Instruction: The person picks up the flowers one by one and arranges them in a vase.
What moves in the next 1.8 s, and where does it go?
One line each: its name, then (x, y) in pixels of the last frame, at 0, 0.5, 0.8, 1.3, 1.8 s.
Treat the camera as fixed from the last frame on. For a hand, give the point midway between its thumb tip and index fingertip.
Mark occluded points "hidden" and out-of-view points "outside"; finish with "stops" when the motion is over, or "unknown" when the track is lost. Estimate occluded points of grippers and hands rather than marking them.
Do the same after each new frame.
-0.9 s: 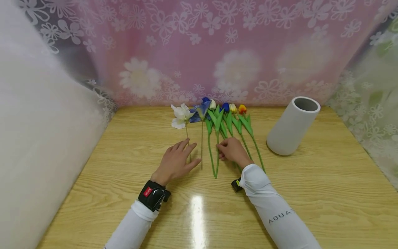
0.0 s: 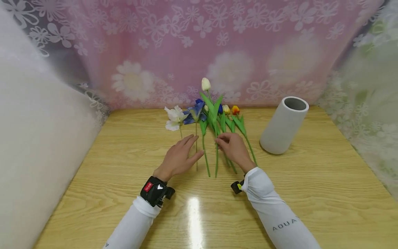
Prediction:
white tulip: (214, 120) (225, 102) (236, 96) (264, 72) (308, 49)
left hand: (204, 144) (222, 136) (233, 131) (255, 116) (270, 103)
right hand: (218, 139) (227, 127) (235, 121) (258, 103) (291, 82)

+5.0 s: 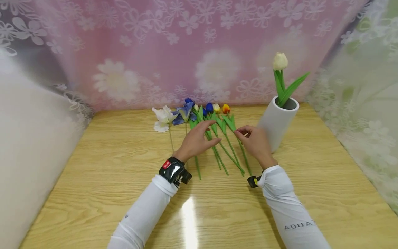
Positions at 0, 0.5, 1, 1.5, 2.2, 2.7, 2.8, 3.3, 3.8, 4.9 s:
cream and yellow tulip: (224, 129) (224, 129) (224, 130) (225, 123) (227, 108) (239, 99) (241, 97) (262, 85) (296, 65) (359, 48)
left hand: (221, 130) (217, 136) (216, 140) (215, 137) (222, 127) (234, 124) (236, 124) (249, 119) (260, 109) (283, 101)
right hand: (237, 132) (233, 142) (233, 146) (234, 143) (235, 130) (243, 123) (245, 121) (261, 111) (285, 93) (329, 76)

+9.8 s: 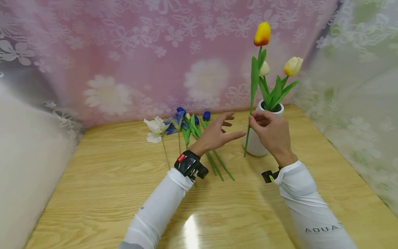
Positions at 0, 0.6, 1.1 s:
orange and red tulip: (252, 99) (297, 69) (336, 51)
left hand: (242, 122) (254, 113) (255, 109)
right hand: (253, 117) (287, 88) (310, 72)

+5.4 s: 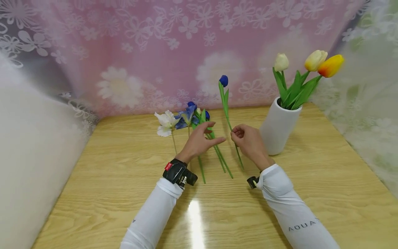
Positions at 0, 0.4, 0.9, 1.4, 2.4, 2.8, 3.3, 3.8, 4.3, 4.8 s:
blue tulip: (226, 113) (238, 100) (266, 81) (312, 51) (313, 55) (285, 90) (290, 91) stops
left hand: (223, 129) (234, 123) (249, 113) (264, 106) (272, 108) (263, 115) (243, 122) (218, 133) (212, 136) (209, 140)
right hand: (235, 133) (243, 124) (266, 107) (300, 80) (304, 83) (300, 95) (268, 113) (237, 129) (225, 140) (221, 148)

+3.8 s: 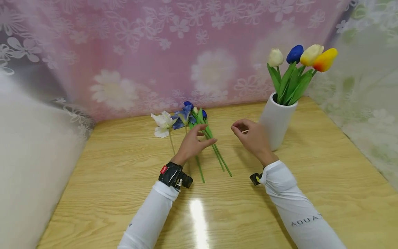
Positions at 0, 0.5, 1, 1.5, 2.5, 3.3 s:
blue tulip: (209, 132) (209, 132) (209, 132) (203, 135) (234, 104) (305, 55)
left hand: (215, 132) (209, 135) (207, 139) (206, 139) (225, 124) (251, 105)
right hand: (234, 127) (222, 138) (218, 146) (219, 149) (237, 118) (291, 71)

